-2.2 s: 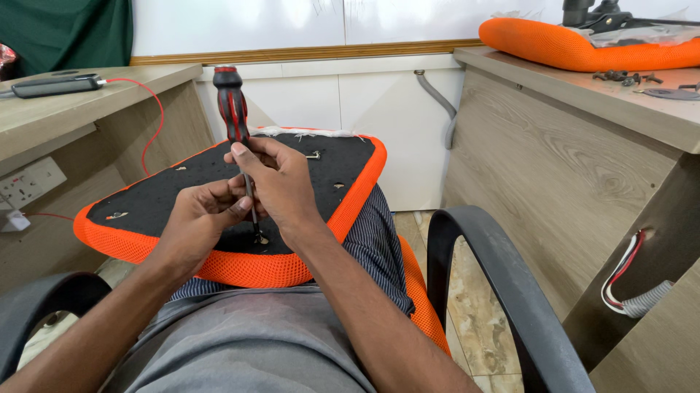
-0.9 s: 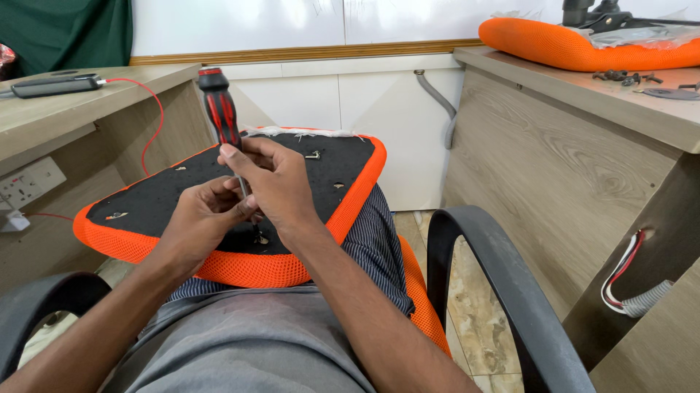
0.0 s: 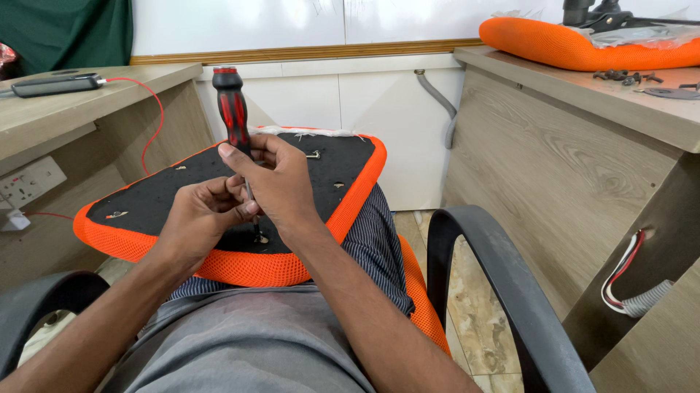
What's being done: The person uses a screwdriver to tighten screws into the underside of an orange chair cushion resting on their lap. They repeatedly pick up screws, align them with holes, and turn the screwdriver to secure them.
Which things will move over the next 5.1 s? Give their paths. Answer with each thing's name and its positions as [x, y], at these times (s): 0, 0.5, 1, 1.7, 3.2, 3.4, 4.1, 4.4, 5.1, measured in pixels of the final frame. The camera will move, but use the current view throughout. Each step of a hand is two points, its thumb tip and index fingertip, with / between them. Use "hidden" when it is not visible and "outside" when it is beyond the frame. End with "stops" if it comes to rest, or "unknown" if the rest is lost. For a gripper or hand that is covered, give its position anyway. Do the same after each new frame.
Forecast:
right hand: [223, 146]/[229, 146] [227, 149]/[228, 160] [234, 149]/[233, 152] [227, 152]/[234, 161] [233, 151]/[234, 146] [231, 151]/[237, 138] [232, 153]/[239, 138] [230, 149]/[230, 140] [240, 141]/[225, 148]

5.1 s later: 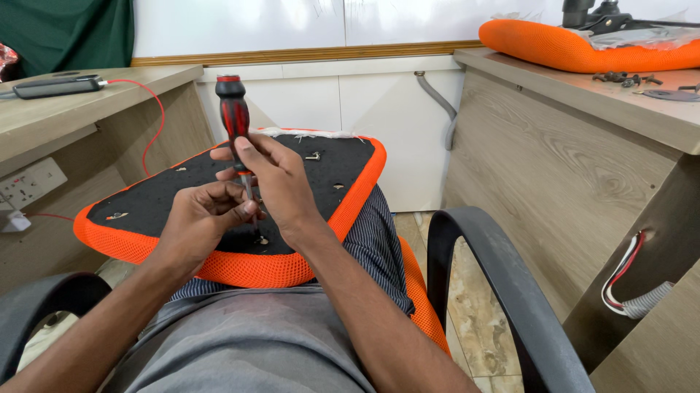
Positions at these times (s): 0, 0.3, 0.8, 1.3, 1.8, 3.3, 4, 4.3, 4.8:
red and black screwdriver: [240, 146] [248, 147] [238, 148] [242, 149] [248, 150] [244, 150] [238, 149] [239, 151] [254, 148]
right hand: [241, 142]/[225, 148] [228, 151]/[250, 141] [250, 137]/[226, 142] [235, 140]/[228, 141] [230, 152]/[251, 141] [239, 141]/[241, 138] [227, 152]/[234, 141] [238, 152]/[223, 146] [250, 145]/[241, 140]

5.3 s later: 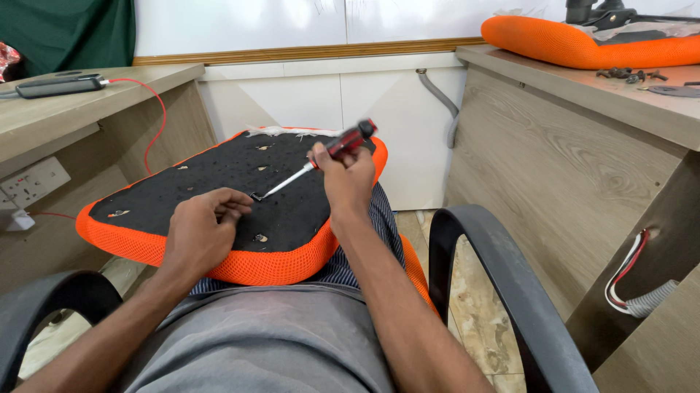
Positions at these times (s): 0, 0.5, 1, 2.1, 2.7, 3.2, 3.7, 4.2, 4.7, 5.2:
red and black screwdriver: [326, 156] [333, 171] [323, 179] [392, 196] [396, 199] [409, 147] [424, 169] [430, 168] [435, 176] [438, 186]
orange cushion with black underside: [244, 199] [244, 199] [244, 199] [253, 196] [259, 200] [263, 206] [269, 206] [258, 212] stops
small dark screw: [256, 198] [257, 198] [248, 204] [211, 207] [183, 196] [187, 194] [171, 191] [156, 188] [161, 184] [166, 179]
left hand: [230, 214]/[246, 201] [238, 210]/[240, 186] [239, 210]/[245, 202] [204, 202]/[211, 205] [175, 199]/[181, 197] [177, 196]/[183, 196] [164, 199]/[171, 197] [149, 189]/[155, 192] [153, 187]/[159, 187] [157, 184]/[162, 182]
right hand: [318, 146]/[332, 145] [319, 164]/[337, 165] [306, 171]/[321, 176] [374, 159]/[387, 170] [368, 174]/[384, 185] [395, 146]/[408, 155] [407, 149]/[413, 161] [409, 159]/[421, 170] [401, 167]/[423, 184] [402, 181]/[426, 195]

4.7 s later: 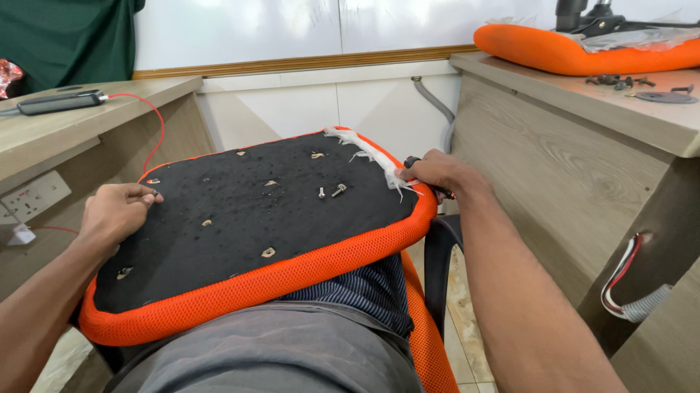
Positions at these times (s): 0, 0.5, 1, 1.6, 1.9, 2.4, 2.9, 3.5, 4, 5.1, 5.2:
red and black screwdriver: [433, 183] [437, 194] [428, 172] [345, 216] stops
small dark screw: [157, 195] [162, 190] [199, 209] [258, 240] [266, 244] [272, 241] [267, 240] [274, 242] hidden [265, 243] [265, 243]
left hand: [149, 199]/[155, 198] [153, 196]/[159, 194] [190, 184]/[199, 177] [258, 236]/[268, 231] [260, 245]/[270, 238] [271, 247]/[277, 235] [265, 248]/[269, 238] [276, 245]/[268, 239] [268, 233]/[273, 227] [261, 240]/[271, 238] [262, 240]/[272, 236]
right hand: [398, 175]/[421, 191] [400, 189]/[424, 202] [387, 153]/[400, 151] [304, 209]/[313, 209] stops

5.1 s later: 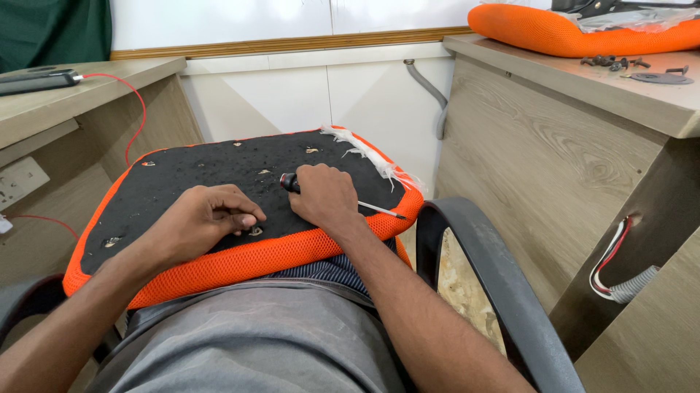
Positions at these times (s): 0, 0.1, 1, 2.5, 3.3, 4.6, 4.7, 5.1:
red and black screwdriver: [339, 199] [339, 198] [338, 198] [279, 132] [251, 135] [253, 132] [248, 130] [233, 132]
left hand: [250, 222]/[261, 219] [252, 221]/[262, 218] [251, 225]/[266, 223] [257, 205]/[262, 189] [261, 189]/[266, 189] [251, 197]/[257, 193] [248, 201]/[250, 197] [249, 207]/[254, 197]
right hand: [298, 191]/[308, 193] [297, 192]/[308, 193] [297, 192]/[307, 193] [245, 118]/[267, 138] [234, 129]/[237, 144] [229, 125]/[245, 138] [221, 128]/[243, 139] [236, 129]/[218, 140]

